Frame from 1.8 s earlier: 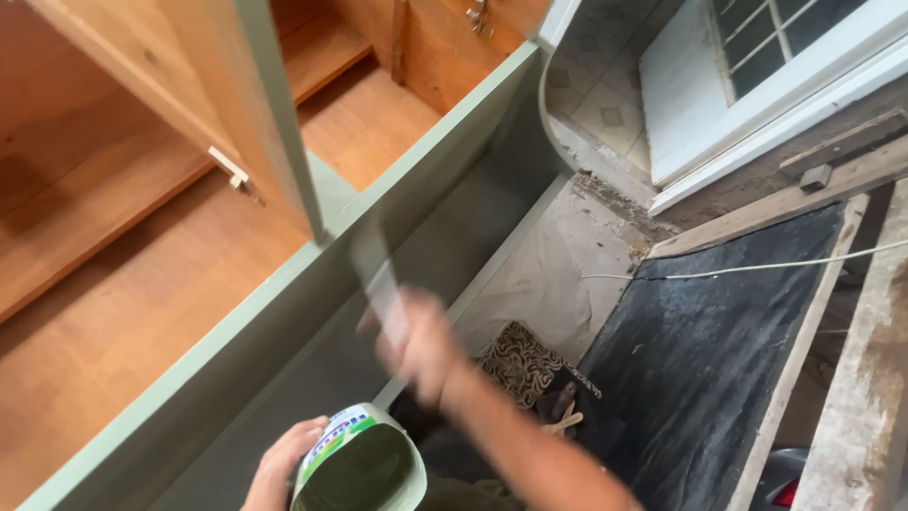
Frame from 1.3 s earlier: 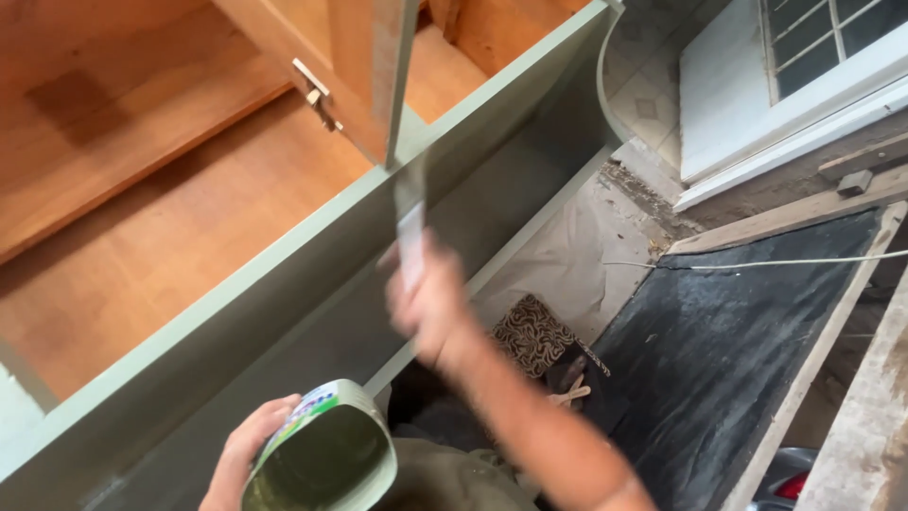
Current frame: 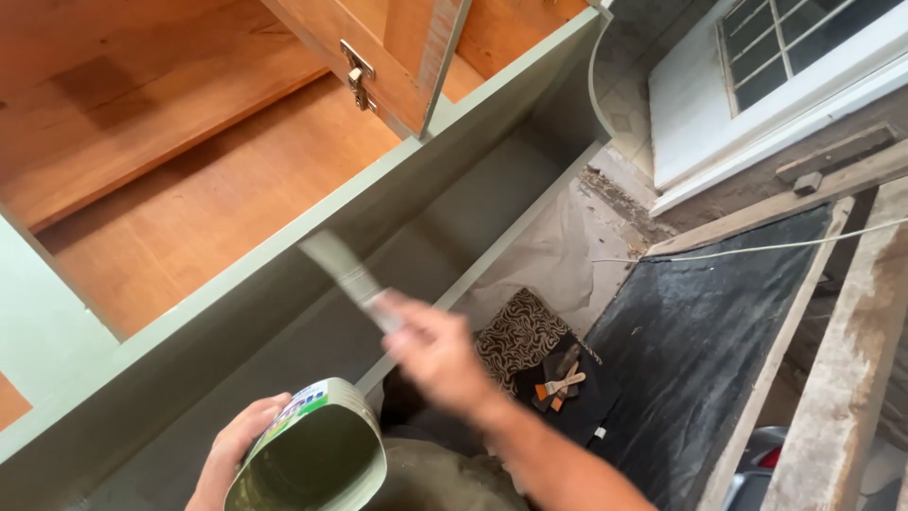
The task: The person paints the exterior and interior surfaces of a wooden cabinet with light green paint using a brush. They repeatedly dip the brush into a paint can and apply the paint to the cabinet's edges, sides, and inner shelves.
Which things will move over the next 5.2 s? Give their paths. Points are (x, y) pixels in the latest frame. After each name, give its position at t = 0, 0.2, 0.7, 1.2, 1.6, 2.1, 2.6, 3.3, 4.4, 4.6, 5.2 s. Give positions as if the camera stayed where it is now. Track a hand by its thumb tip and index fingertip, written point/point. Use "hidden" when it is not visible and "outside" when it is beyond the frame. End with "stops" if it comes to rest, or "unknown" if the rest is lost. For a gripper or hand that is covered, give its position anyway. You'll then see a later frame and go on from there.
white-handled paintbrush: (372, 299) (505, 166) (507, 163) (445, 207) (494, 345) (398, 374) (388, 368) (423, 324) (549, 168) (552, 136) (558, 118)
cut plastic paint container with label: (308, 450) (312, 457) (294, 462) (308, 427) (334, 394) (350, 370) (362, 380) (379, 347) (413, 306) (418, 312) (354, 366)
left hand: (284, 485)/(278, 414) (278, 459)/(289, 416) (257, 477)/(264, 421) (315, 465)/(263, 394) (309, 437)/(275, 371) (339, 416)/(300, 354) (341, 420)/(311, 354) (358, 386)/(334, 323) (427, 339)/(386, 278) (423, 341)/(389, 280) unknown
right hand: (405, 324)/(393, 289) (493, 196)/(497, 175) (493, 196)/(495, 173) (448, 241)/(450, 214) (566, 358)/(512, 332) (465, 410)/(429, 364) (437, 379)/(434, 368) (485, 333)/(467, 319) (545, 192)/(552, 176) (550, 150)/(558, 136) (556, 134)/(561, 124)

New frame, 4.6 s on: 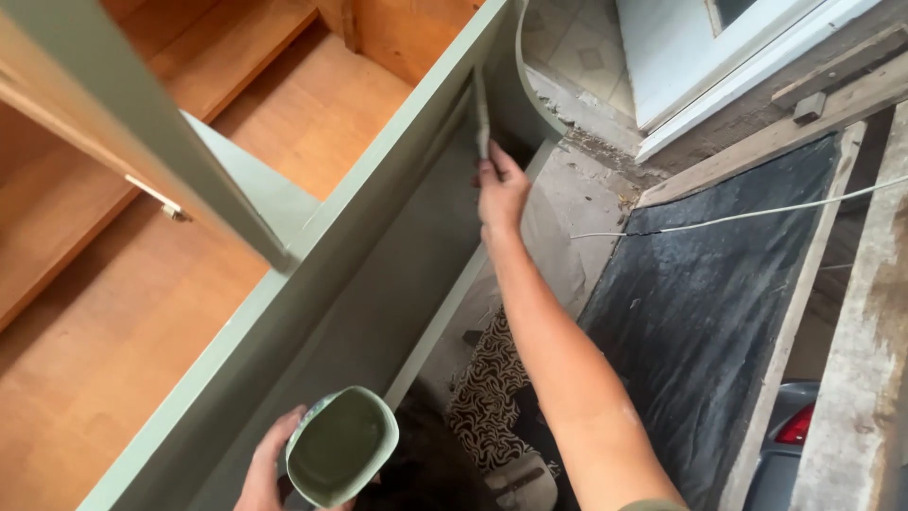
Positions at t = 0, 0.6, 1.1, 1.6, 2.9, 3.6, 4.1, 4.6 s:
white-handled paintbrush: (484, 142) (484, 124) (480, 177) (412, 316) (374, 371) (321, 472) outside (251, 472)
cut plastic paint container with label: (340, 446) (302, 477) (281, 495) (279, 494) (296, 469) outside outside outside
right hand: (485, 161)/(492, 139) (485, 147)/(490, 130) (479, 194)/(479, 176) (420, 328)/(414, 320) (398, 390)/(371, 367) (328, 503)/(320, 471) outside (263, 505)/(250, 510)

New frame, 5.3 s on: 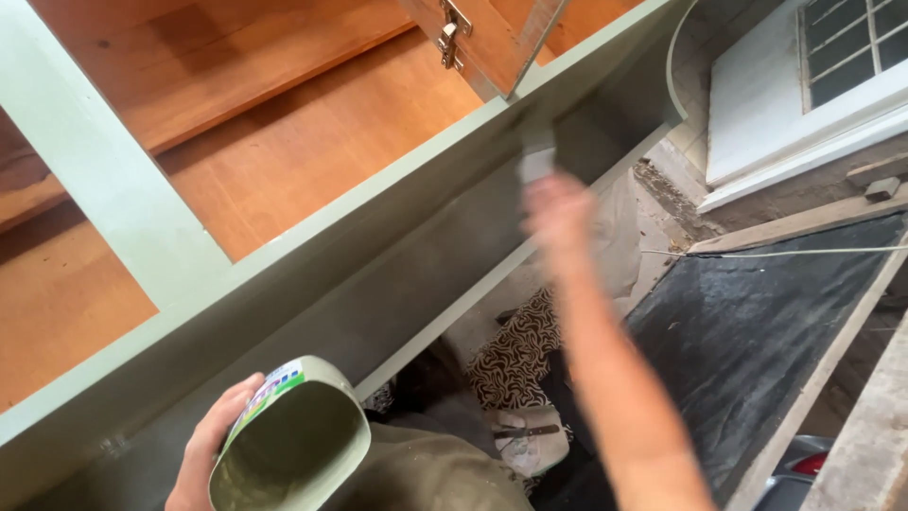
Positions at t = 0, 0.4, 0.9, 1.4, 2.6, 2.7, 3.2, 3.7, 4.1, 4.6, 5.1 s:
white-handled paintbrush: (538, 163) (473, 212) (416, 271) (466, 223) (344, 326) (379, 347) (386, 320) (446, 425) (322, 459) (330, 452) (453, 395)
cut plastic paint container with label: (291, 437) (312, 421) (325, 385) (299, 417) (252, 491) (249, 496) outside (255, 447) (276, 450) (286, 457) (280, 413)
left hand: (259, 465)/(250, 398) (279, 429)/(276, 378) (314, 424)/(285, 343) (257, 451)/(256, 381) (233, 472)/(211, 440) (227, 485)/(212, 448) outside/(153, 478) (248, 481)/(179, 432) (254, 485)/(208, 428) (266, 484)/(223, 436) (276, 462)/(221, 402)
right hand: (538, 183)/(530, 187) (481, 235)/(482, 216) (435, 290)/(425, 275) (469, 236)/(462, 239) (352, 354)/(339, 326) (375, 375)/(374, 345) (391, 355)/(392, 360) (488, 464)/(453, 411) (431, 484)/(372, 470) (405, 480)/(406, 475) (498, 436)/(455, 387)

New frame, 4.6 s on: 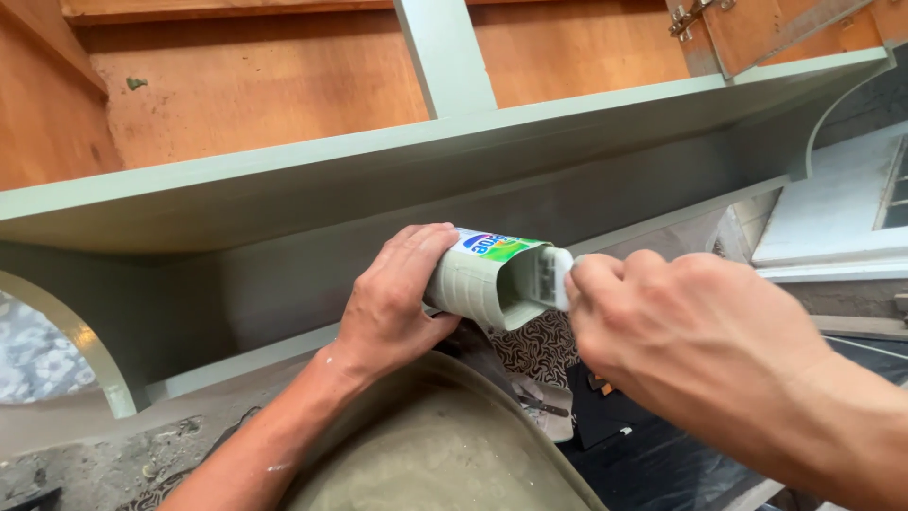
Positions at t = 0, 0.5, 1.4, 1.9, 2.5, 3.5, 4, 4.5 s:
white-handled paintbrush: (553, 278) (643, 282) (670, 168) (603, 212) (410, 241) (481, 201) (413, 233) (621, 185)
cut plastic paint container with label: (487, 278) (457, 254) (398, 275) (365, 286) (214, 343) hidden hidden (222, 318)
left hand: (447, 299)/(454, 237) (434, 294)/(421, 222) (390, 293)/(372, 225) (368, 306)/(334, 232) (181, 352)/(179, 284) unknown
right hand: (633, 312)/(620, 314) (677, 325)/(648, 277) (652, 195)/(659, 173) (584, 229)/(585, 223) (435, 272)/(423, 236) (494, 223)/(491, 206) (409, 255)/(402, 260) (624, 198)/(626, 189)

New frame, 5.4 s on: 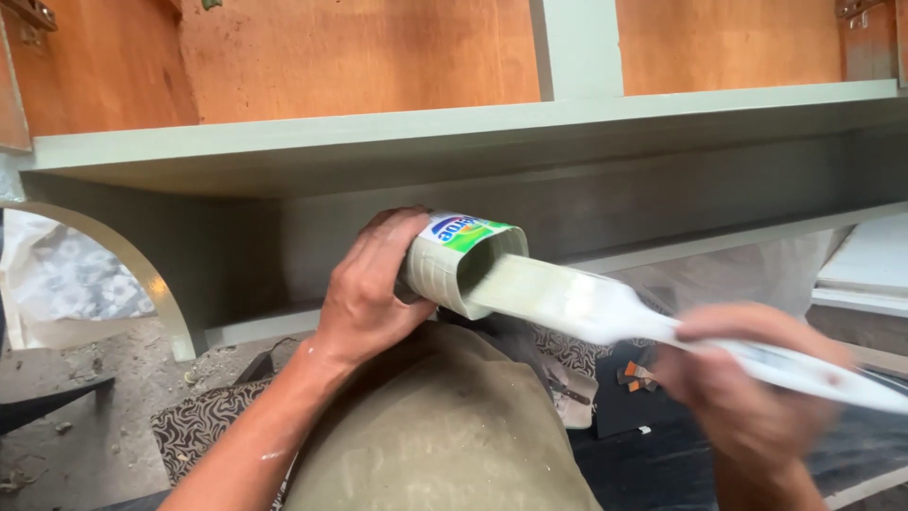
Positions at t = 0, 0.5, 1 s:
white-handled paintbrush: (631, 317) (542, 274) (619, 252)
cut plastic paint container with label: (463, 263) (478, 259) (470, 245)
left hand: (423, 290)/(423, 220) (437, 269)/(442, 213) (420, 277)/(425, 206)
right hand: (699, 346)/(676, 323) (534, 286)/(523, 281) (667, 277)/(654, 265)

